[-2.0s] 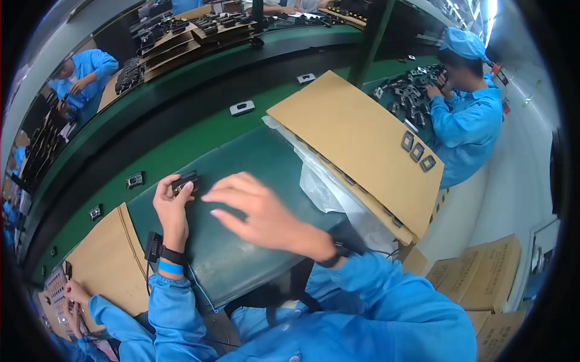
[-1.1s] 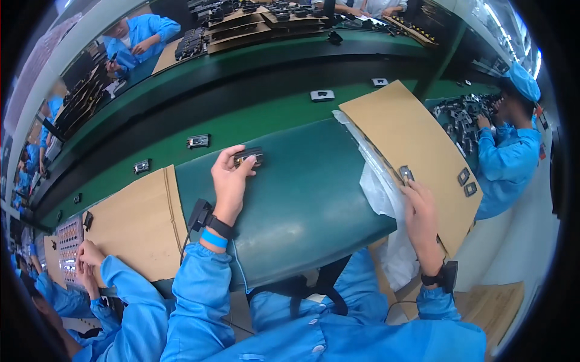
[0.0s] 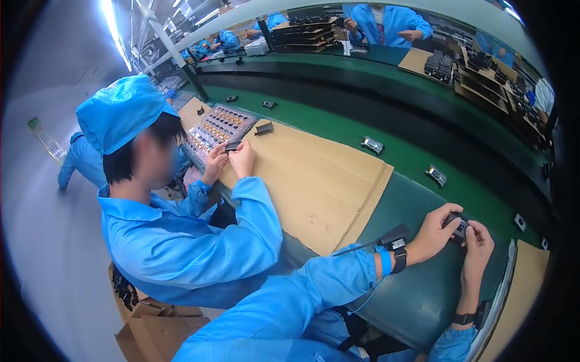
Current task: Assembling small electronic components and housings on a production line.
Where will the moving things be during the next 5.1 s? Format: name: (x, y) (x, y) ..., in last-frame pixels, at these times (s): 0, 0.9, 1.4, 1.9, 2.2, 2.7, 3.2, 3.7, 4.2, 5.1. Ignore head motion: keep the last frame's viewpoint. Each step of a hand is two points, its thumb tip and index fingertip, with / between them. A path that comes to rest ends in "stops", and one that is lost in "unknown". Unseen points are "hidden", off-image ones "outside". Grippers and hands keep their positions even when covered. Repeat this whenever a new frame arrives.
black electronic housing: (457, 224) (462, 230) (465, 233) (450, 225) (462, 191) (502, 201) stops
gray cover plate: (461, 227) (463, 229) (467, 233) (453, 224) (463, 189) (503, 200) stops
black electronic housing: (436, 175) (436, 175) (436, 175) (436, 175) (436, 175) (466, 188) (478, 196) (460, 226) (436, 228) (465, 218)
left hand: (458, 220)/(462, 209) (461, 223)/(464, 216) (465, 222)/(467, 217) (455, 218)/(459, 210) (445, 206)/(442, 191) (455, 217)/(459, 210) (452, 215)/(452, 200) (460, 212)/(460, 201) (457, 208)/(458, 200) (449, 214)/(449, 202)
right hand: (469, 228)/(468, 223) (473, 229)/(472, 221) (466, 242)/(473, 225) (460, 235)/(467, 218) (475, 202)/(477, 192) (468, 199)/(475, 181) (475, 202)/(483, 188) (459, 234)/(467, 214) (457, 228)/(464, 211) (460, 219)/(463, 206)

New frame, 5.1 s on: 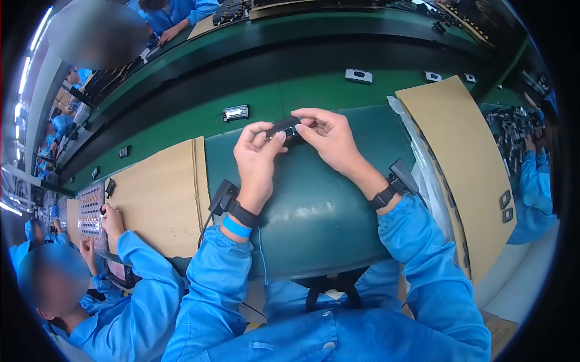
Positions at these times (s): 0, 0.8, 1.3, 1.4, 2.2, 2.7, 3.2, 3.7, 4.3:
black electronic housing: (285, 130) (318, 138) (305, 141) (305, 141) (288, 145) (278, 135) (302, 130) (330, 78) (376, 77)
gray cover plate: (505, 199) (505, 199) (505, 199) (505, 199) (399, 170) (286, 135) (302, 130) (331, 76) (376, 75)
black electronic housing: (236, 113) (236, 113) (236, 113) (236, 113) (236, 113) (236, 113) (236, 113) (236, 113) (289, 133)
left hand: (282, 134)/(273, 124) (285, 134)/(278, 122) (290, 136)/(280, 123) (293, 136)/(282, 123) (296, 136)/(285, 123) (264, 126)/(280, 124) (289, 134)/(289, 122) (279, 132)/(278, 123) (285, 135)/(280, 122)
right hand: (299, 129)/(293, 115) (302, 136)/(298, 121) (493, 193)/(502, 192) (480, 203)/(493, 198) (417, 174)/(419, 159) (309, 131)/(305, 122) (313, 130)/(310, 119) (345, 76)/(348, 62) (299, 144)/(297, 121)

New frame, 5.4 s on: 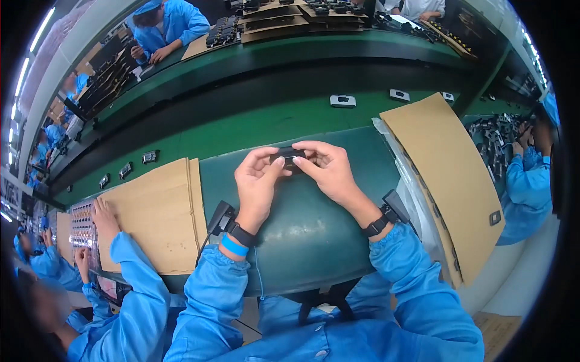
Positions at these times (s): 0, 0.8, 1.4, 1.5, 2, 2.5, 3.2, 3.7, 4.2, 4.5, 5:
black electronic housing: (289, 157) (305, 164) (292, 167) (286, 168) (282, 166) (281, 162) (290, 161) (289, 160) (290, 160) (300, 104) (302, 114)
gray cover plate: (495, 218) (475, 221) (453, 224) (445, 225) (294, 163) (285, 160) (292, 159) (290, 159) (290, 158) (300, 103) (302, 112)
left hand: (281, 159)/(278, 148) (281, 159)/(277, 149) (296, 160)/(291, 150) (297, 160)/(291, 151) (284, 152)/(287, 146) (286, 159)/(286, 146) (272, 153)/(283, 147) (281, 160)/(283, 148) (281, 159)/(280, 146) (272, 152)/(269, 142) (268, 152)/(272, 152)
right hand: (297, 160)/(294, 146) (469, 215)/(486, 199) (448, 242)/(453, 231) (449, 236)/(453, 226) (314, 163)/(310, 151) (306, 170)/(301, 146) (308, 170)/(303, 147) (306, 170)/(299, 148) (302, 160)/(297, 147) (309, 106)/(310, 96) (314, 142)/(314, 130)

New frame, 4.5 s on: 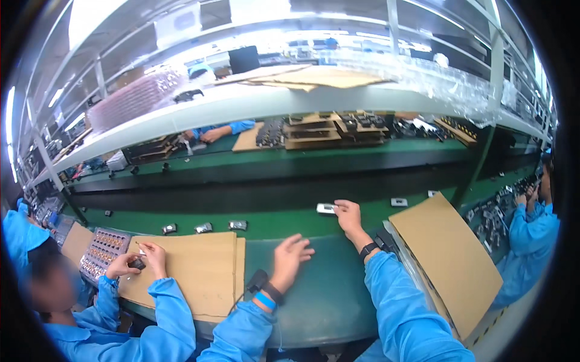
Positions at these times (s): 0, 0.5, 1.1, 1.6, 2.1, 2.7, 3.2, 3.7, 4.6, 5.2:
black electronic housing: (327, 209) (364, 204) stops
gray cover plate: (327, 208) (364, 202) stops
left hand: (303, 243)/(300, 236) (300, 243)/(303, 243) (309, 249)/(311, 246) (307, 245)/(310, 242) (307, 248)/(310, 248) (306, 249)/(309, 247) (305, 250)/(307, 249) (294, 245)/(297, 243) (298, 244)/(301, 243) (300, 246)/(304, 244)
right hand: (334, 210)/(335, 203) (335, 238)/(336, 229) (353, 316)/(353, 315) unknown

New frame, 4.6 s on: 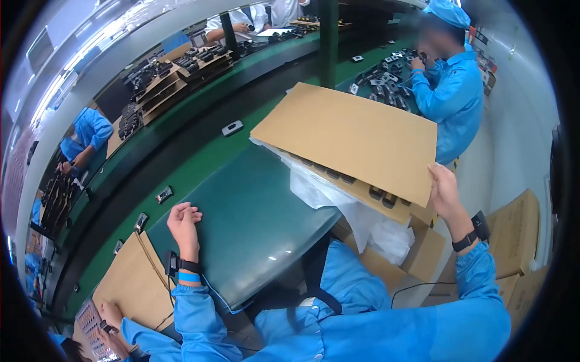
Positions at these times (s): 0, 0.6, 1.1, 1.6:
brown cardboard sheet: (355, 136) (337, 132) (276, 60) (142, 33)
left hand: (188, 207)/(190, 204) (194, 207)/(196, 202) (195, 201)/(197, 197) (198, 199)/(200, 195)
right hand: (431, 166)/(426, 164) (484, 176)/(468, 151) (474, 142)/(447, 118) (312, 25)/(293, 24)

